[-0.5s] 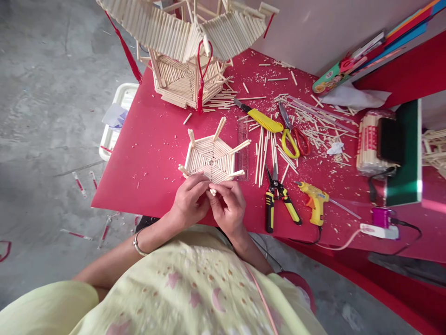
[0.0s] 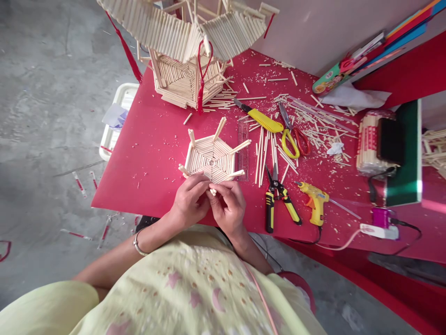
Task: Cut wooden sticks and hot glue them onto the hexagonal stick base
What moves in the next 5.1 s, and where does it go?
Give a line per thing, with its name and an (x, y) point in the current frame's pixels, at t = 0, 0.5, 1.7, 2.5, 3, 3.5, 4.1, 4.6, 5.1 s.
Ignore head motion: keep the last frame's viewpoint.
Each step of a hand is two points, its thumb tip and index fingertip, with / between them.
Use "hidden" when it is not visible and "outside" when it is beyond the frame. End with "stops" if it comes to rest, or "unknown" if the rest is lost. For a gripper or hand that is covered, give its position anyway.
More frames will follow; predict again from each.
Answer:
left hand: (207, 191)/(215, 190) (208, 192)/(215, 190) (207, 192)/(215, 190) (206, 193)/(214, 191) (202, 196)/(211, 190) (187, 192)/(188, 193) (199, 194)/(207, 184) (205, 193)/(214, 187) (204, 192)/(215, 186)
right hand: (211, 193)/(210, 186) (211, 193)/(209, 186) (211, 193)/(209, 186) (211, 193)/(209, 185) (211, 196)/(214, 185) (220, 193)/(221, 193) (209, 192)/(208, 185) stops

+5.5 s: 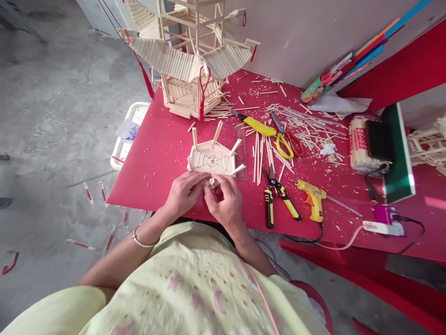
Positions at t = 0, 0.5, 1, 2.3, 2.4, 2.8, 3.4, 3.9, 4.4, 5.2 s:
left hand: (201, 183)/(211, 177) (202, 184)/(211, 186) (202, 181)/(212, 183) (202, 182)/(212, 183) (202, 183)/(212, 182) (206, 186)/(214, 184) (207, 185)/(212, 184) (206, 185)/(213, 185) (206, 184)/(212, 185) (202, 189)/(208, 187)

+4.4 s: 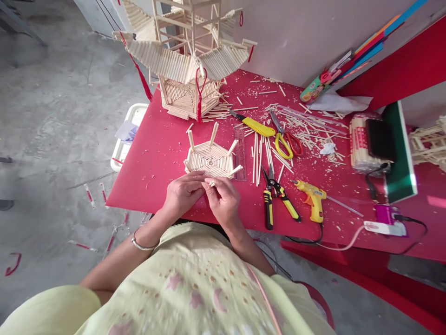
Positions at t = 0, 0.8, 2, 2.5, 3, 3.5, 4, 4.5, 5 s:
left hand: (205, 186)/(211, 187) (201, 191)/(207, 188) (190, 180)/(192, 169) (192, 179)/(195, 175) (203, 189)/(209, 184) (202, 188)/(208, 183) (202, 187)/(209, 183) (201, 187)/(208, 183) (199, 187)/(205, 182)
right hand: (208, 185)/(204, 182) (210, 189)/(210, 180) (213, 190)/(213, 182) (217, 188)/(216, 180) (210, 192)/(211, 181) (207, 188)/(204, 178) (207, 188)/(203, 177) stops

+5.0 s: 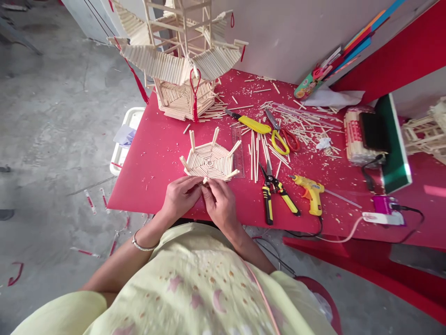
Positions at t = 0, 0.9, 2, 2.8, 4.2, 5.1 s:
hexagonal stick base with upright posts: (209, 163) (211, 164) (212, 162) (212, 164) (202, 156) (203, 159)
left hand: (199, 186)/(204, 180) (193, 179)/(194, 170) (185, 180)/(187, 169) (188, 177)/(182, 158) (189, 175)/(187, 166) (198, 175)/(198, 170)
right hand: (205, 189)/(202, 178) (220, 195)/(219, 190) (222, 193)/(233, 175) (224, 193)/(241, 173) (211, 187)/(217, 170) (266, 198)/(267, 185)

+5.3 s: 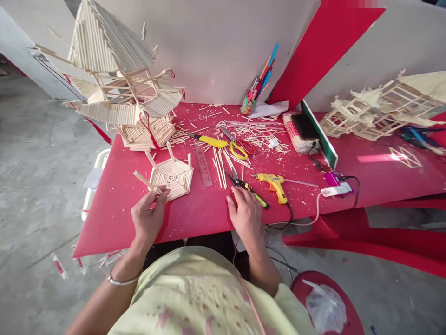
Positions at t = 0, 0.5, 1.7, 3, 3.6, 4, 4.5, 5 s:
thin wooden stick: hidden hidden (175, 186) (179, 198) (181, 196) stops
left hand: (165, 194)/(166, 190) (165, 194)/(164, 188) (162, 194)/(160, 193) (170, 206)/(171, 200) (169, 204)/(169, 207) (174, 201)/(175, 198) (169, 201)/(169, 199) (173, 203)/(170, 206)
right hand: (233, 196)/(233, 188) (242, 169)/(243, 165) (189, 179)/(191, 179) (192, 189)/(191, 189) (195, 187)/(189, 194) (198, 187)/(193, 188) (194, 192)/(188, 192) (198, 188)/(195, 193)

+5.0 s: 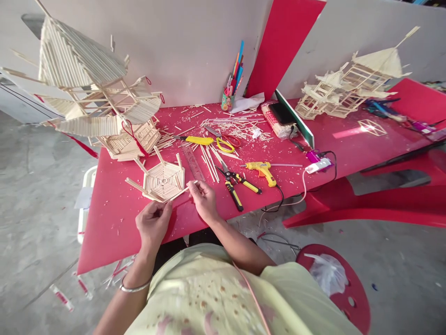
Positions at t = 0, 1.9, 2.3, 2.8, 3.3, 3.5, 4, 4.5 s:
thin wooden stick: (178, 195) (176, 198) (173, 198) (170, 201) stops
left hand: (170, 204)/(168, 208) (162, 206)/(163, 203) (167, 207)/(166, 200) (160, 206)/(156, 202) (158, 205)/(160, 207) (159, 205)/(162, 208) (165, 206)/(162, 201) (160, 205)/(160, 207)
right hand: (191, 184)/(188, 190) (188, 189)/(186, 195) (180, 189)/(181, 197) (177, 194)/(176, 198) (179, 192)/(177, 197) stops

